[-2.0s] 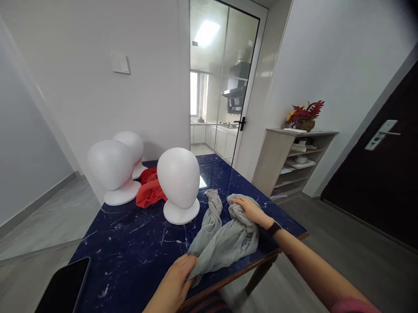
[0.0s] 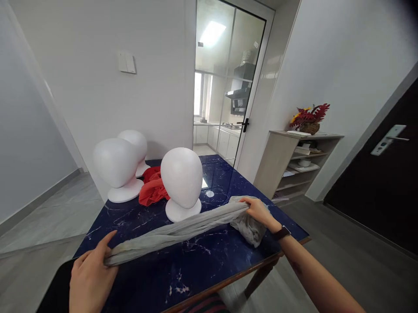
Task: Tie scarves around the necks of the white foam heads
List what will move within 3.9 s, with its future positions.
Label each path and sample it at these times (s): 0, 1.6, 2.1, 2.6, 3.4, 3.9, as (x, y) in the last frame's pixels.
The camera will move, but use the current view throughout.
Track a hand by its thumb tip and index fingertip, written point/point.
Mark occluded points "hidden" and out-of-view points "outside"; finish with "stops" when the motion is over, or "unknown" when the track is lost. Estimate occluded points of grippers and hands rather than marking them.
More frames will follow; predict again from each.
gray scarf: (199, 224) (212, 217) (217, 156) (216, 199) (206, 228) (210, 226)
left hand: (113, 254)/(118, 232) (142, 271)/(166, 273) (114, 170)/(116, 172) (142, 184)/(146, 174) (186, 216)/(191, 214) (188, 220)/(189, 215)
right hand: (246, 208)/(238, 205) (250, 208)/(229, 213) (245, 148)/(240, 155) (208, 158)/(207, 159) (195, 209)/(190, 214) (217, 245)/(205, 232)

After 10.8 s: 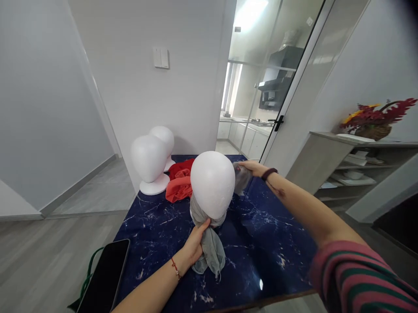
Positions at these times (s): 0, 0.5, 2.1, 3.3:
gray scarf: (208, 235) (217, 240) (204, 248) (204, 239)
right hand: (236, 164)/(238, 167) (250, 291)/(235, 276) (204, 265)/(200, 248) (219, 249)/(217, 237)

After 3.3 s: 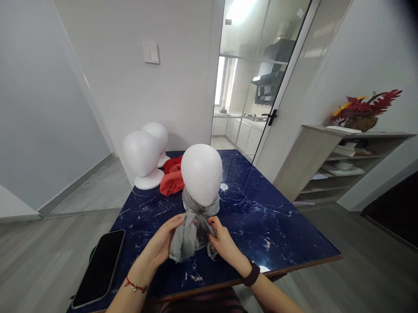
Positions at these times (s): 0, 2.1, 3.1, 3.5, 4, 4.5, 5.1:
gray scarf: (195, 226) (200, 223) (202, 221) (201, 218) (195, 222) (199, 223) (201, 211)
left hand: (188, 221)/(191, 218) (199, 220)/(197, 227) (201, 222)/(199, 221) (196, 219)/(195, 220) (192, 224)/(195, 217) (196, 221)/(192, 214) (177, 202)/(179, 202)
right hand: (209, 235)/(207, 225) (211, 230)/(202, 212) (206, 216)/(201, 213) (207, 214)/(201, 210) (202, 224)/(191, 217) (205, 231)/(211, 222) (230, 213)/(227, 213)

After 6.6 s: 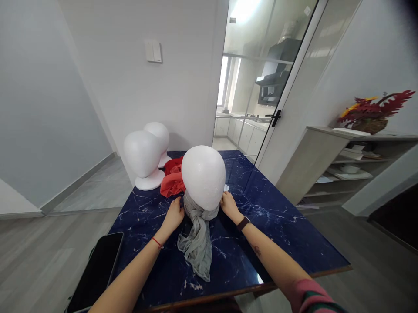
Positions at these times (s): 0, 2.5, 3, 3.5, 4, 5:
gray scarf: (199, 233) hidden hidden (232, 163) stops
white foam head: (203, 178) hidden hidden (238, 140) stops
coral red scarf: (172, 185) (172, 185) (172, 185) (172, 185) (172, 185) (192, 199)

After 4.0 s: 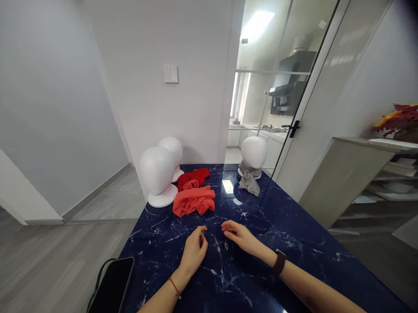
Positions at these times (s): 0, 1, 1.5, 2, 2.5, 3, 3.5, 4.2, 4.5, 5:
coral red scarf: (194, 200) (207, 219) (214, 213) (220, 213) (228, 221) (238, 257) (242, 251) (245, 235) stops
left hand: (205, 236)/(209, 231) (190, 230)/(196, 228) (187, 226)/(182, 216) (186, 223)/(186, 219) (192, 232)/(192, 217) (209, 239)/(213, 233) (195, 236)/(199, 228) (207, 239)/(205, 240) (205, 234)/(205, 232) (196, 229)/(197, 226)
right hand: (226, 230)/(222, 225) (230, 226)/(222, 212) (262, 209)/(261, 195) (282, 202)/(289, 200) (277, 206)/(279, 196) (219, 228)/(217, 220) (217, 253)/(211, 256) (209, 258)/(203, 236) (215, 246)/(206, 244) (216, 245)/(204, 244)

